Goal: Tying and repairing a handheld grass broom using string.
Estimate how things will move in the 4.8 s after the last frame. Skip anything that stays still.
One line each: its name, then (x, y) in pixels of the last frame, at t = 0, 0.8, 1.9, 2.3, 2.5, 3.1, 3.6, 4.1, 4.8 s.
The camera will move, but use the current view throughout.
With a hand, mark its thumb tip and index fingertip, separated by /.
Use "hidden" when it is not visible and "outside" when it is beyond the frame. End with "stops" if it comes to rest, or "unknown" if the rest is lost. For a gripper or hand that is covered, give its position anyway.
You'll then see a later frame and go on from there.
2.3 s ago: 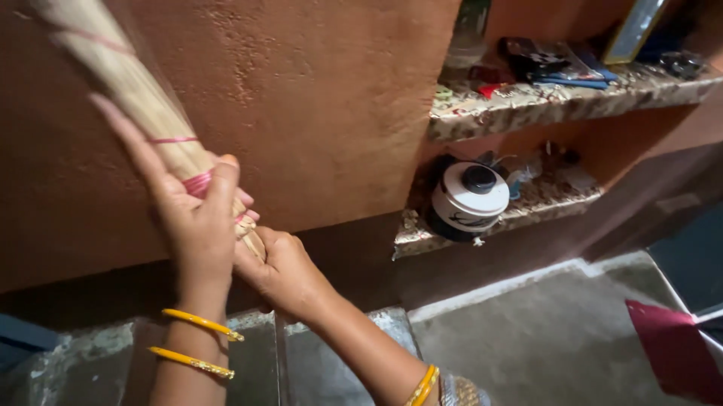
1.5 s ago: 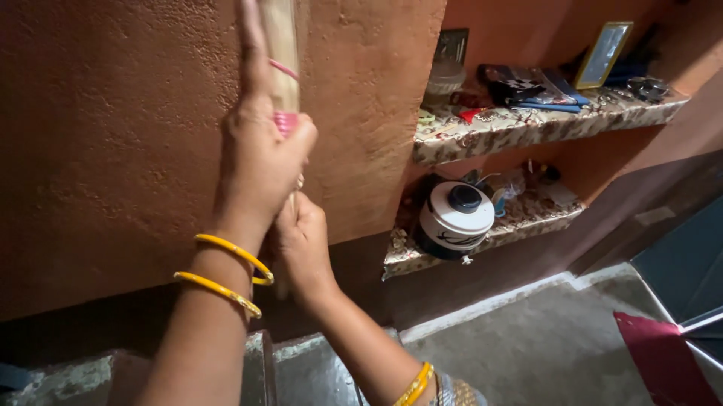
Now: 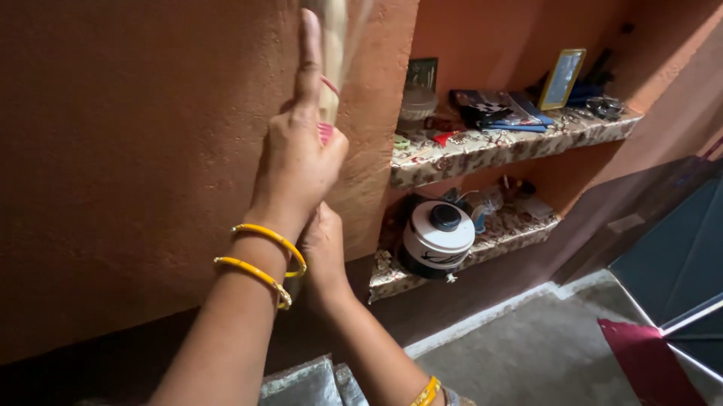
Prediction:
grass broom tied with pink string: (332, 17) outside outside outside (47, 247) outside outside outside outside
left hand: (325, 130)/(296, 20) (133, 117)/outside (116, 38)/outside (197, 147)/(117, 182) (209, 195)/(163, 222) (187, 45)/(49, 69) (171, 131)/(111, 167) outside (64, 11)/outside
right hand: (310, 194)/(281, 199) (146, 204)/(184, 230) (193, 138)/(259, 131) (234, 204)/(286, 198) (244, 248)/(298, 227) (245, 147)/(298, 145) (241, 209)/(308, 190) outside (132, 79)/(210, 71)

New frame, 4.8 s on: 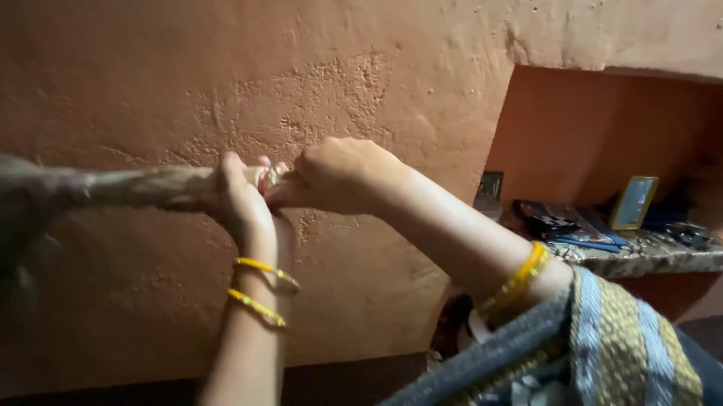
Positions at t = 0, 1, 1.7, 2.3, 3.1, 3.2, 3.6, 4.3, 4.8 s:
grass broom tied with pink string: (107, 188) (75, 126) (158, 24) (175, 135) (232, 229) (220, 196) (311, 37) (237, 143) (281, 145)
left hand: (229, 156)/(177, 176) (263, 142)/(182, 159) (337, 89)/(243, 96) (358, 147)/(298, 169) (374, 212)/(308, 255) (386, 191)/(315, 225) (450, 124)/(357, 111) (411, 178)/(321, 202) (417, 218)/(346, 209)
right hand: (263, 203)/(311, 195) (292, 197)/(339, 208) (359, 159)/(385, 168) (400, 214)/(441, 206) (412, 261)/(451, 252) (425, 251)/(466, 239) (458, 190)/(472, 213) (445, 245)/(479, 239) (428, 266)/(436, 265)

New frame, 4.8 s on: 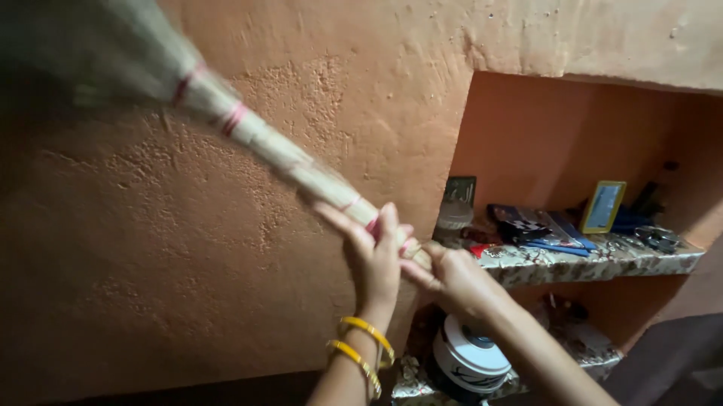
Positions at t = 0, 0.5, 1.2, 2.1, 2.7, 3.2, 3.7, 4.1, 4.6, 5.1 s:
grass broom tied with pink string: (246, 130) (116, 148) (368, 91) (130, 175) (180, 199) (197, 197) (137, 316) (170, 145) (164, 339) (200, 171)
left hand: (393, 210)/(320, 199) (311, 193)/(215, 215) (382, 252)/(341, 176) (263, 293)/(182, 265) (296, 316)/(218, 290) (299, 310)/(224, 277) (277, 337)/(211, 356) (317, 237)/(237, 227) (287, 344)/(233, 367) (345, 262)/(265, 253)
right hand: (404, 260)/(414, 259) (339, 260)/(380, 253) (376, 309)/(360, 313) (274, 355)/(283, 358) (315, 387)/(326, 377) (306, 373)/(310, 384) outside/(341, 397) (340, 306)/(360, 300) (313, 397)/(353, 396) (371, 333)/(394, 331)

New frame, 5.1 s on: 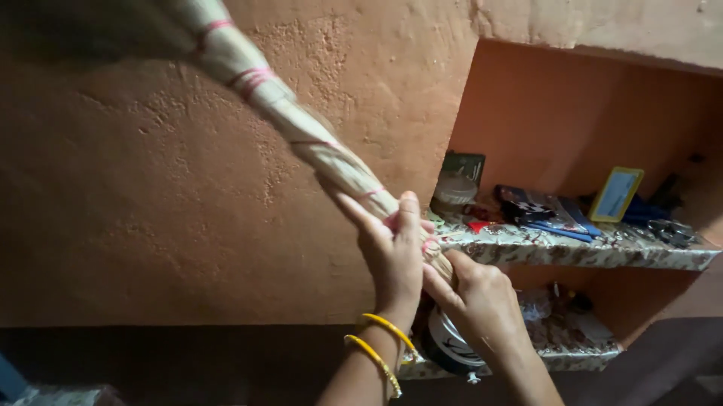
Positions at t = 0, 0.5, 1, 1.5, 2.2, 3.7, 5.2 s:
grass broom tied with pink string: (269, 96) (254, 258) (109, 71) outside (60, 207) (104, 185) (149, 99)
left hand: (405, 198)/(323, 186) (360, 297)/(307, 303) (304, 182)/(226, 176) (208, 15)/outside (191, 196)/(140, 226) (232, 157)/(229, 169) (267, 124)/(191, 138)
right hand: (421, 273)/(441, 275) (380, 352)/(408, 353) (322, 269)/(357, 266) (216, 108)/(243, 144) (209, 229)/(254, 226) (273, 204)/(325, 189) (298, 190)/(342, 188)

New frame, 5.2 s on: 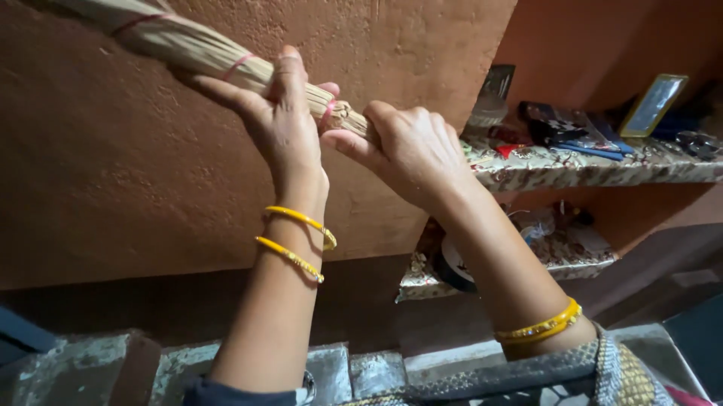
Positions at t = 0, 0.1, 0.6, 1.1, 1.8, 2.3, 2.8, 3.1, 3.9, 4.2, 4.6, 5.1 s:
grass broom tied with pink string: (119, 17) (127, 17) (162, 206) (190, 37) (418, 12) (179, 78) (242, 124) (380, 77) (283, 186) (303, 100) (352, 25) (265, 133)
left hand: (286, 56)/(184, 78) (299, 67)/(203, 85) (284, 195)/(233, 229) (348, 162)/(249, 138) (432, 185)/(386, 101) (319, 214)/(231, 188) (374, 235)/(287, 211) (448, 240)/(377, 184) (395, 250)/(318, 240) (421, 204)/(339, 184) (426, 129)/(349, 99) (374, 182)/(306, 187)
right hand: (330, 145)/(381, 142) (334, 149)/(381, 147) (316, 243)/(362, 232) (361, 230)/(379, 240) (400, 261)/(373, 263) (324, 287)/(341, 304) (377, 311)/(394, 324) (423, 315)/(423, 345) (415, 318)/(434, 330) (424, 278)/(436, 288) (416, 203)/(419, 224) (398, 237)/(423, 244)

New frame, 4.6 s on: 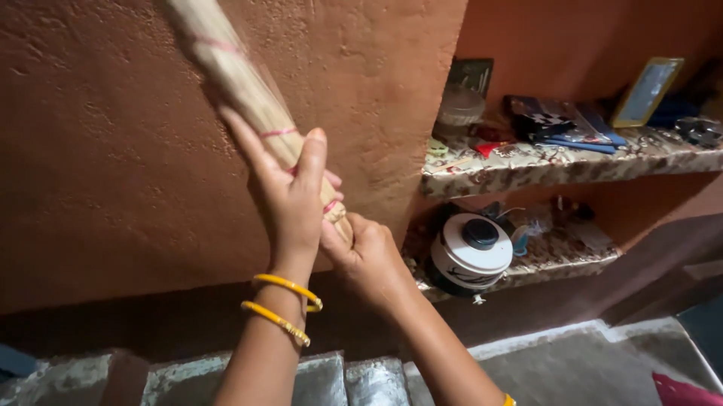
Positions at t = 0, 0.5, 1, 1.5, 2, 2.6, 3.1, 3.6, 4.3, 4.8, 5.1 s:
grass broom tied with pink string: (201, 17) (133, 153) (174, 45) (151, 170) (168, 87) (198, 209) (260, 157) (286, 155) (291, 162) (300, 165) (309, 138)
left hand: (318, 138)/(222, 107) (282, 199)/(209, 208) (302, 163)/(221, 140) (279, 212)/(211, 212) (267, 113)/(173, 111) (298, 197)/(235, 221) (373, 179)/(301, 186) (396, 197)/(318, 189) (393, 202)/(315, 197) (398, 203)/(326, 199) (410, 167)/(333, 170)
right hand: (322, 224)/(337, 244) (316, 259)/(352, 263) (314, 233)/(324, 236) (304, 260)/(329, 261) (300, 181)/(334, 184) (335, 240)/(365, 226) (406, 239)/(435, 235) (419, 257)/(436, 256) (419, 264)/(440, 262) (424, 260)/(441, 255) (440, 227)/(461, 220)

